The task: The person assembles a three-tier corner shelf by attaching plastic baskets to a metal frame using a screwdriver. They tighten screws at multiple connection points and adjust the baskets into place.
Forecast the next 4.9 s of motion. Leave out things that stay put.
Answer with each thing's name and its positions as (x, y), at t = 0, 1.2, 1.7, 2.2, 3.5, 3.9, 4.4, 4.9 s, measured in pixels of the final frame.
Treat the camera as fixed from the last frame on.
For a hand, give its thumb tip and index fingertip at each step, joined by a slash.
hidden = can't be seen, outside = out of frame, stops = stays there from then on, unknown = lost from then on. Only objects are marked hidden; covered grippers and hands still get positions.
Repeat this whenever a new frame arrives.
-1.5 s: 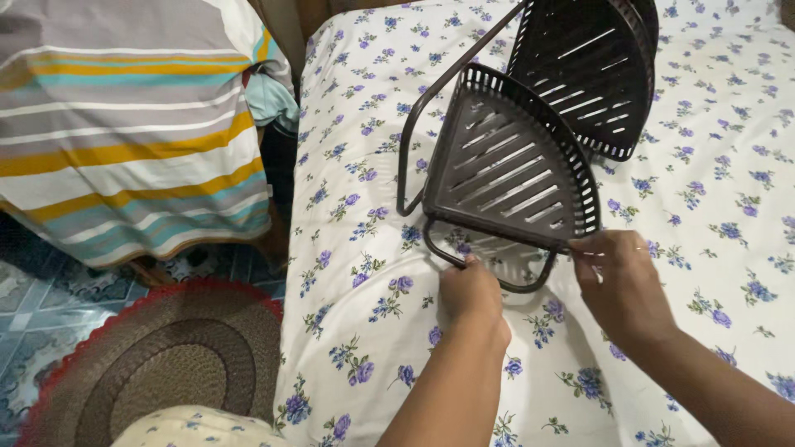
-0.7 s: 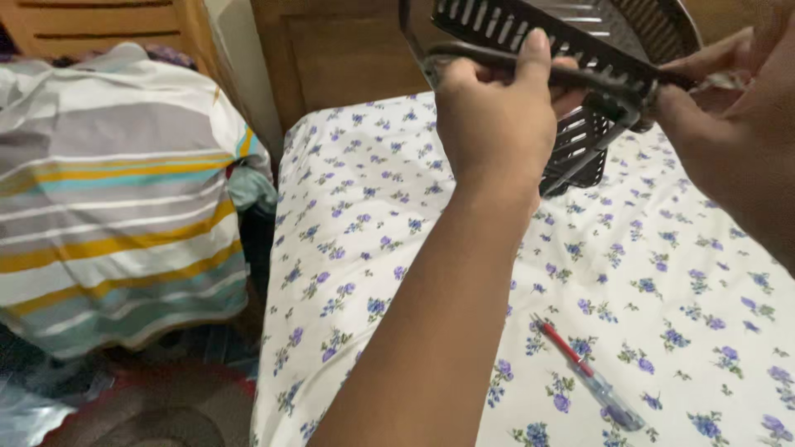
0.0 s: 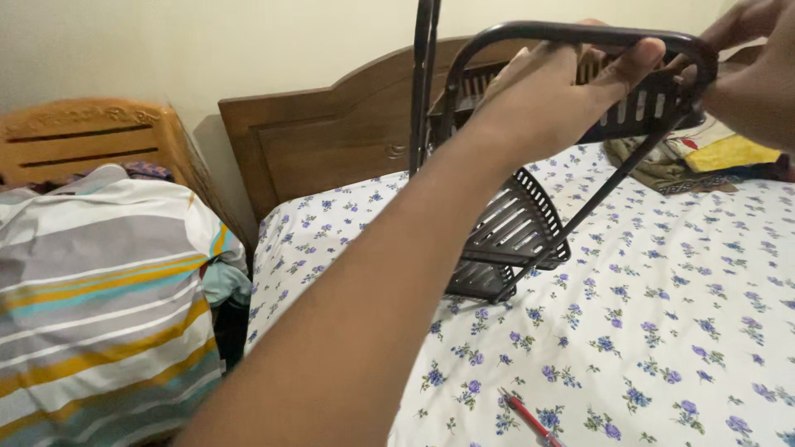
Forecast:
black metal corner shelf frame with lower baskets: (522, 217) (507, 203) (505, 215) (500, 219) (493, 205) stops
black slotted plastic corner basket: (584, 99) (520, 46) (487, 68) (480, 64) (505, 59) (513, 61) (505, 54) (506, 55)
left hand: (663, 65)/(604, 45) (629, 94)/(655, 74) (602, 97)/(621, 77) unknown
right hand: (679, 69)/(687, 62) (649, 117)/(711, 53) (649, 104)/(693, 54) (643, 106)/(688, 55) (611, 130)/(651, 101) (603, 124)/(644, 98) (607, 123)/(642, 86) (603, 125)/(638, 87)

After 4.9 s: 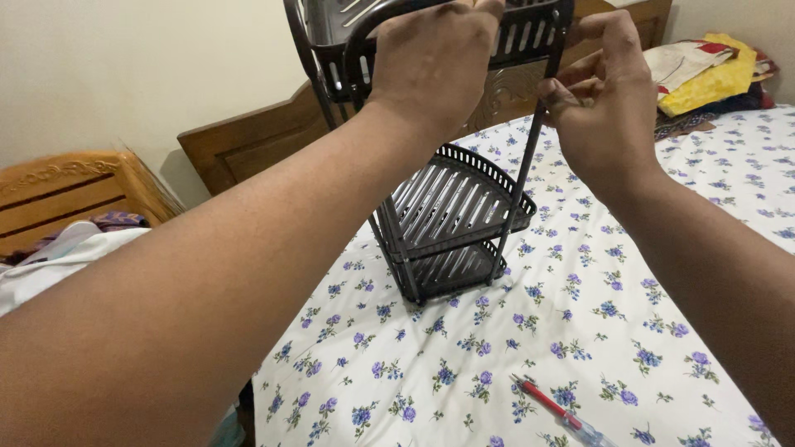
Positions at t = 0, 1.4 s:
black metal corner shelf frame with lower baskets: (450, 196) (469, 202)
black slotted plastic corner basket: (429, 31) (412, 55)
left hand: (468, 33)/(485, 13) (569, 22)/(552, 19)

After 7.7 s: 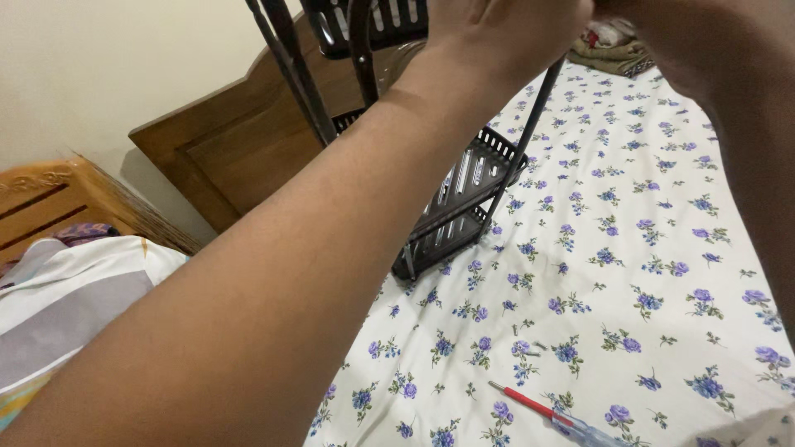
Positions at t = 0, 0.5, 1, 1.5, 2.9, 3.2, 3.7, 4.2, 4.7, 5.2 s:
black metal corner shelf frame with lower baskets: hidden (492, 173) (396, 159) (400, 166) (382, 159) stops
black slotted plastic corner basket: hidden (387, 19) outside outside outside outside outside outside outside outside

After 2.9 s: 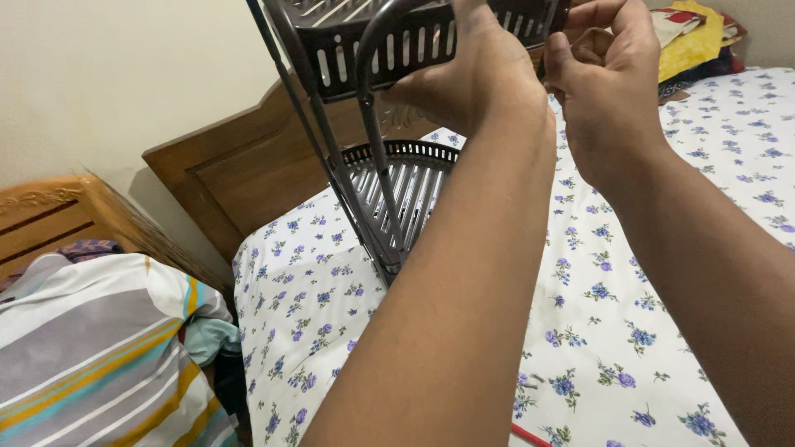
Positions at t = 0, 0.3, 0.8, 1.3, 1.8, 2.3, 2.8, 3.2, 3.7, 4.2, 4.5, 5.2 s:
black slotted plastic corner basket: (410, 40) (407, 32) (419, 18) (422, 24) (405, 15) (406, 5) (420, 9) outside outside stops
left hand: outside/(395, 76) outside/(408, 64) outside/(401, 47) outside/(393, 70) outside/(413, 20) outside/(435, 7) outside/(424, 12) outside/(415, 14) outside outside outside/(443, 2) outside
right hand: (551, 35)/(571, 18) (559, 28)/(575, 15) (573, 22)/(582, 27) (571, 27)/(580, 28) (559, 29)/(564, 31) (563, 30)/(584, 41) (642, 107)/(612, 98) outside/(613, 43) (589, 20)/(600, 9) (581, 13)/outside (572, 4)/outside (577, 8)/outside

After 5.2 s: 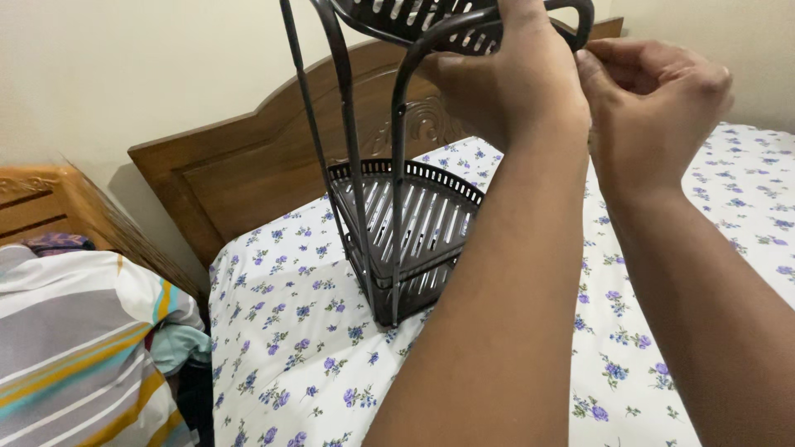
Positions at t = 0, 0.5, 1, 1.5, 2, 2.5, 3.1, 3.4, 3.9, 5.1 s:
black metal corner shelf frame with lower baskets: (404, 214) (404, 215) (405, 212) (403, 210) (403, 209) (402, 212) (398, 212) (396, 215) (369, 217) (418, 209)
black slotted plastic corner basket: (429, 20) (431, 18) (433, 15) (429, 17) (429, 17) (428, 20) (415, 12) (406, 10) (412, 28) (445, 52)
left hand: outside/(448, 34) outside/(453, 33) outside/(451, 33) outside/(453, 25) outside/(454, 30) outside/(456, 28) outside/(446, 38) outside/(435, 27) (494, 83)/(462, 113) (410, 114)/(380, 92)
right hand: (585, 56)/(593, 42) (587, 41)/(599, 78) (583, 53)/(590, 62) (573, 48)/(600, 66) (588, 39)/(595, 60) (570, 40)/(584, 61) outside (509, 26)/outside (486, 39)/(482, 13) (493, 60)/(491, 49)

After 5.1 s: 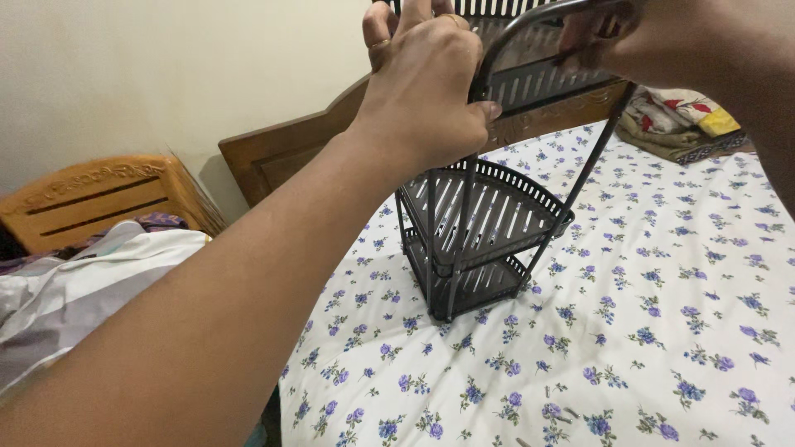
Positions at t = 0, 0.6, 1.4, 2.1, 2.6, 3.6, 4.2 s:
black metal corner shelf frame with lower baskets: (482, 205) (484, 196) (488, 200) (491, 204) (483, 191) (488, 186) (486, 183)
black slotted plastic corner basket: (522, 56) (501, 37) (498, 57) (509, 71) (481, 45) (487, 34) (490, 33)
left hand: (484, 115)/(458, 94) (463, 83)/(452, 64) (465, 65)/(445, 63) (481, 84)/(462, 68) (455, 90)/(452, 61) (432, 74)/(433, 53) (447, 86)/(435, 66)
right hand: (567, 62)/(567, 52) (535, 48)/(544, 23) (602, 383)/(596, 374) (553, 380)/(552, 376) (499, 9)/outside (460, 43)/(456, 40) outside

